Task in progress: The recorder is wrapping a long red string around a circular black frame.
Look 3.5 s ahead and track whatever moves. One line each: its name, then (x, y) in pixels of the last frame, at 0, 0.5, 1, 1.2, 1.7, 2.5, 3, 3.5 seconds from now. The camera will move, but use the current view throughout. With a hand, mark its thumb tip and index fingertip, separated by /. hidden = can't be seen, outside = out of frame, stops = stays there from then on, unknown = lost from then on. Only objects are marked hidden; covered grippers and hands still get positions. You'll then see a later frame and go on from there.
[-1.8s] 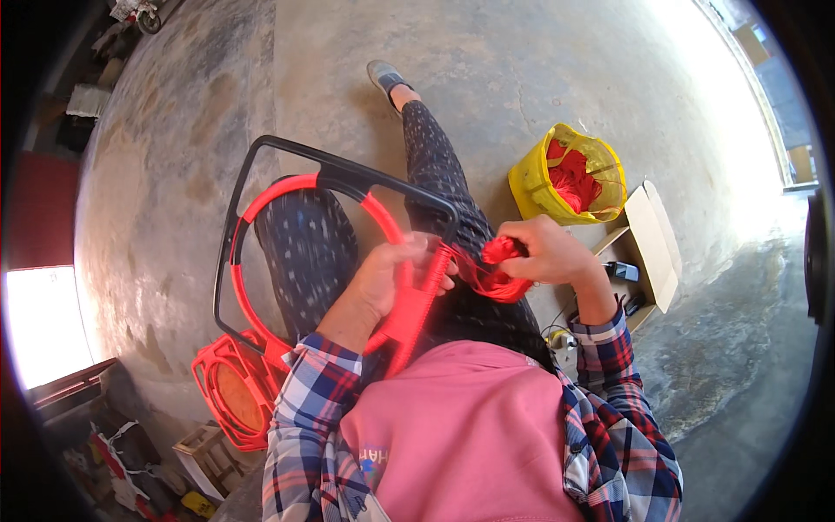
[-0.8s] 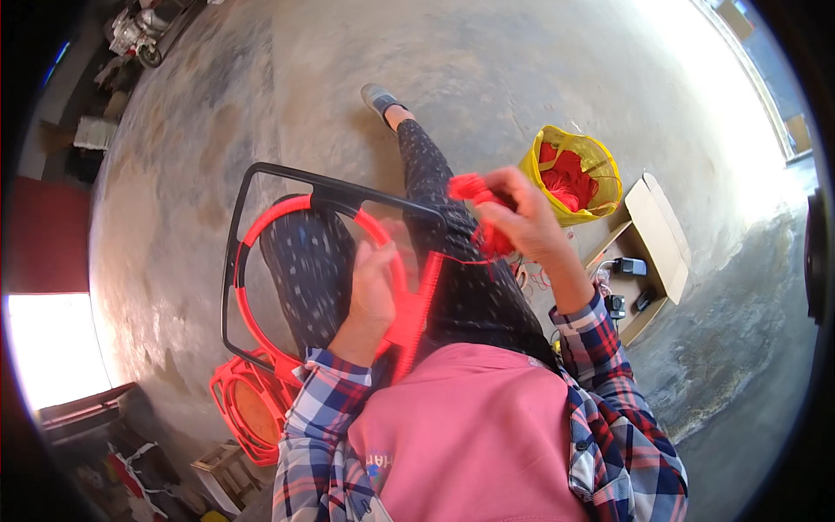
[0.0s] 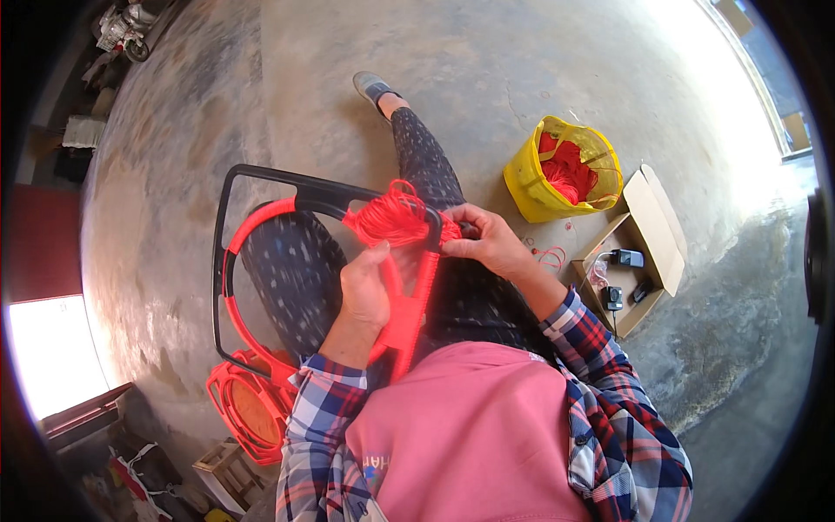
black and red frame with circular ring: (324, 271) (321, 275) (319, 272) (318, 273) (317, 272) (320, 270) (371, 193) (391, 201)
bundle of red string: (398, 222) (398, 224) (427, 222) (485, 236) (511, 299) (601, 252) (545, 246) (579, 239)
left hand: (381, 241)/(407, 223) (375, 243)/(407, 223) (389, 244)/(416, 230) (399, 245)/(426, 238) (401, 243)/(424, 235) (402, 230)/(422, 247) (464, 188)/(450, 198) (421, 185)/(418, 194)
right hand: (443, 245)/(441, 218) (454, 241)/(446, 233) (467, 229)/(468, 213) (533, 221)/(525, 203) (495, 257)/(483, 239) (620, 198)/(613, 205) (574, 239)/(570, 211) (605, 217)/(593, 209)

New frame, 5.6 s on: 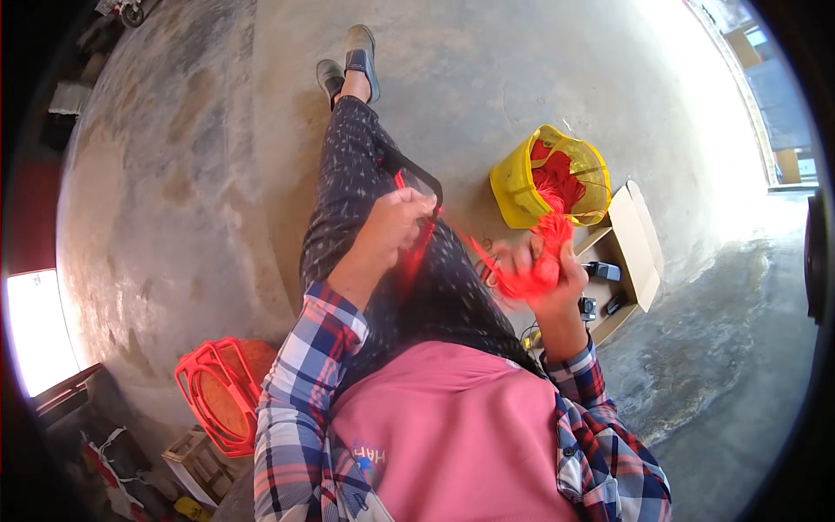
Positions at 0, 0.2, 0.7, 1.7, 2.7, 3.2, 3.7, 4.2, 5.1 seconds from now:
bundle of red string: (538, 261) (502, 294) (599, 258) (451, 206) (483, 315) (515, 277) (445, 223) (560, 316) (386, 189)
left hand: (433, 190)/(425, 204) (429, 207)/(428, 208) (431, 210)/(429, 214) (429, 209)/(427, 184) (446, 240)/(443, 217) (433, 195)/(439, 197) (434, 192)/(435, 205) (437, 198)/(437, 208) (411, 194)/(423, 179)
right hand: (557, 237)/(524, 218) (524, 279)/(496, 284) (626, 239)/(606, 233) (463, 226)/(468, 196) (468, 326)/(473, 321) (519, 287)/(519, 272) (453, 245)/(460, 202) (565, 294)/(551, 296) (471, 215)/(468, 188)

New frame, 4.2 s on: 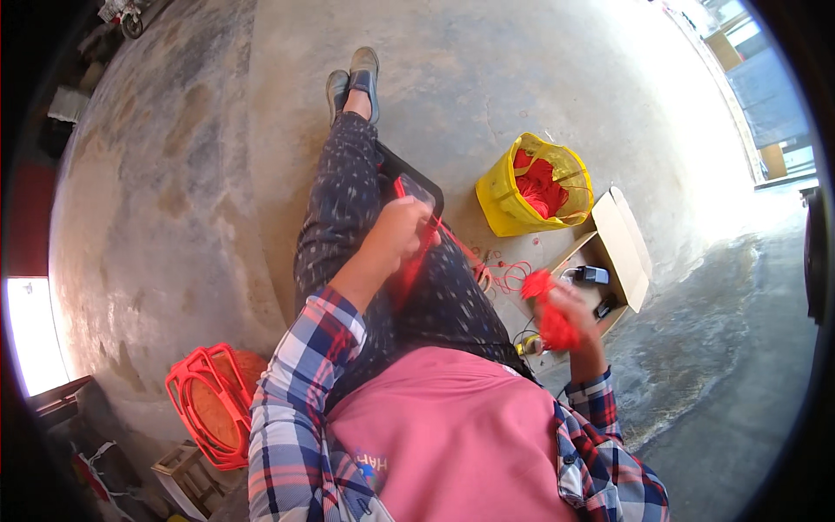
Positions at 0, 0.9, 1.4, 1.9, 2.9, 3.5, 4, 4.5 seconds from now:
black and red frame with circular ring: (408, 222) (412, 235) (413, 212) (414, 223) (410, 244) (408, 227) (412, 223) (410, 215)
bundle of red string: (551, 311) (378, 191) (500, 281) (504, 424) (469, 213) (514, 269) (404, 190) (478, 205)
left hand: (427, 200)/(427, 210) (402, 196)/(413, 181) (436, 242)/(429, 222) (435, 233)/(425, 210) (436, 195)/(430, 206) (434, 226)/(429, 219) (402, 190)/(415, 172) (426, 235)/(424, 207)
right hand: (554, 288)/(540, 292) (459, 215)/(456, 191) (533, 271)/(514, 250) (528, 415)/(506, 377) (482, 225)/(478, 203) (525, 248)/(515, 248) (474, 203)/(459, 182) (483, 219)/(485, 206)

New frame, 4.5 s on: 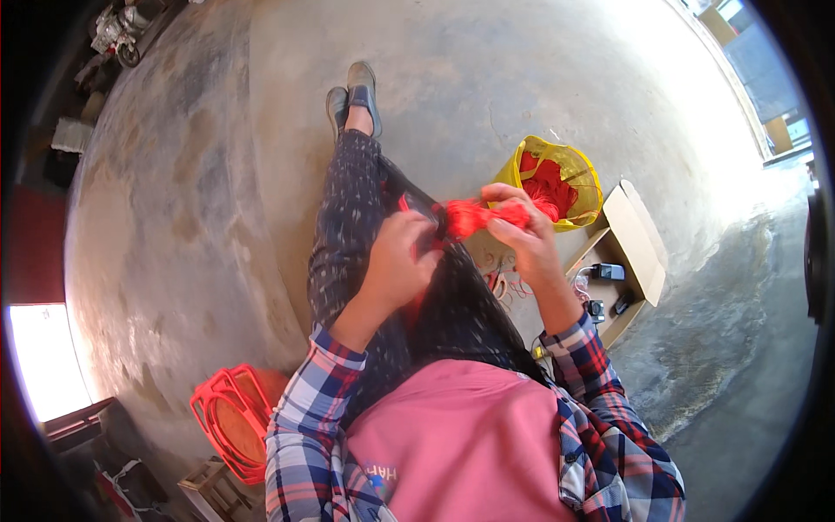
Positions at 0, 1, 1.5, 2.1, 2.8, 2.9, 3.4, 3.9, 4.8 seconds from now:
black and red frame with circular ring: (415, 232) (413, 247) (414, 244) (421, 245) (421, 252) (420, 252) (418, 244) stops
bundle of red string: (483, 217) (463, 231) (432, 225) (533, 303) (470, 277) (476, 277) (481, 265) (385, 224) (489, 254)
left hand: (434, 249)/(429, 222) (416, 214)/(418, 223) (421, 218)/(425, 227) (437, 221)/(448, 230) (431, 229)/(439, 226) (431, 231)/(437, 227) (489, 276)/(475, 242) (409, 226)/(415, 215) (446, 249)/(440, 233)
right hand: (488, 230)/(489, 217) (465, 236)/(458, 221) (441, 244)/(436, 215) (549, 268)/(529, 265) (465, 254)/(460, 248) (463, 263)/(457, 258) (500, 244)/(478, 249) (449, 232)/(447, 212) (488, 238)/(480, 225)

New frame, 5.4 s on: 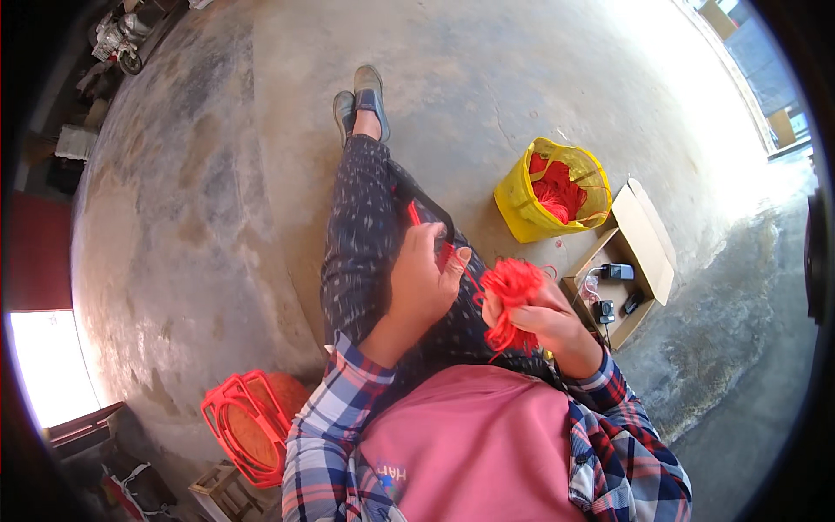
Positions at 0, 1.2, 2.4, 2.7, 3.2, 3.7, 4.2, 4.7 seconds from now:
black and red frame with circular ring: (424, 248) (432, 278) (429, 263) (429, 263) (427, 250) (427, 256) (428, 262) (430, 265)
bundle of red string: (511, 303) (508, 233) (511, 313) (419, 233) (517, 256) (502, 471) (517, 280) (457, 243)
left hand: (452, 242)/(439, 226) (447, 223)/(439, 234) (512, 315)/(507, 290) (421, 227)/(422, 207) (452, 264)/(446, 241) (456, 260)/(449, 243) (426, 217)/(433, 218) (434, 214)/(440, 231)
right hand: (503, 313)/(493, 310) (506, 242)/(494, 227) (516, 288)/(487, 292) (493, 232)/(477, 224) (532, 271)/(531, 249) (529, 495)/(477, 471) (524, 293)/(517, 277) (465, 247)/(464, 220)

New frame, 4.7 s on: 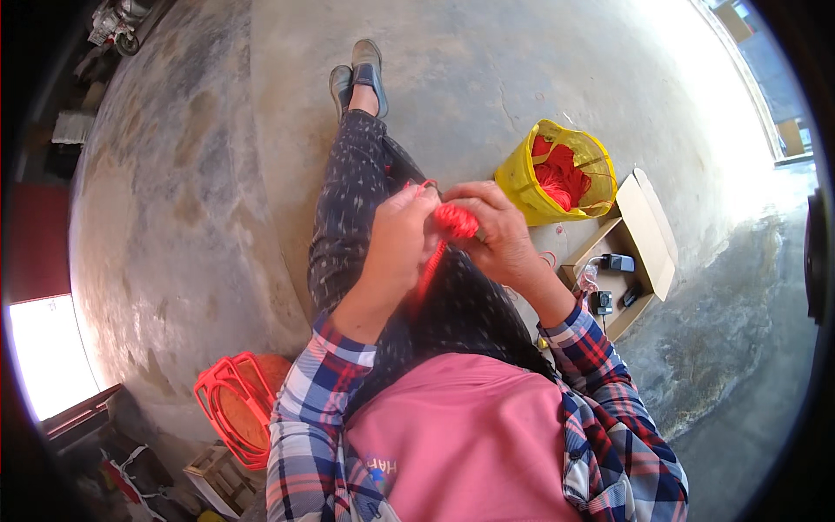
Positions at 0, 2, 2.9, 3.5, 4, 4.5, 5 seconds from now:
bundle of red string: (451, 219) (468, 377) (441, 216) (593, 302) (532, 290) (382, 216) (620, 247)
left hand: (427, 188)/(433, 207) (455, 237)/(446, 220) (416, 185)/(421, 198) (433, 208)/(432, 212) (472, 274)/(465, 258) (407, 217)/(418, 198) (448, 246)/(440, 234)
right hand: (459, 224)/(460, 196) (470, 397)/(468, 364) (452, 225)/(451, 195) (598, 279)/(594, 279) (544, 266)/(527, 270) (460, 223)/(454, 201) (639, 231)/(631, 216)

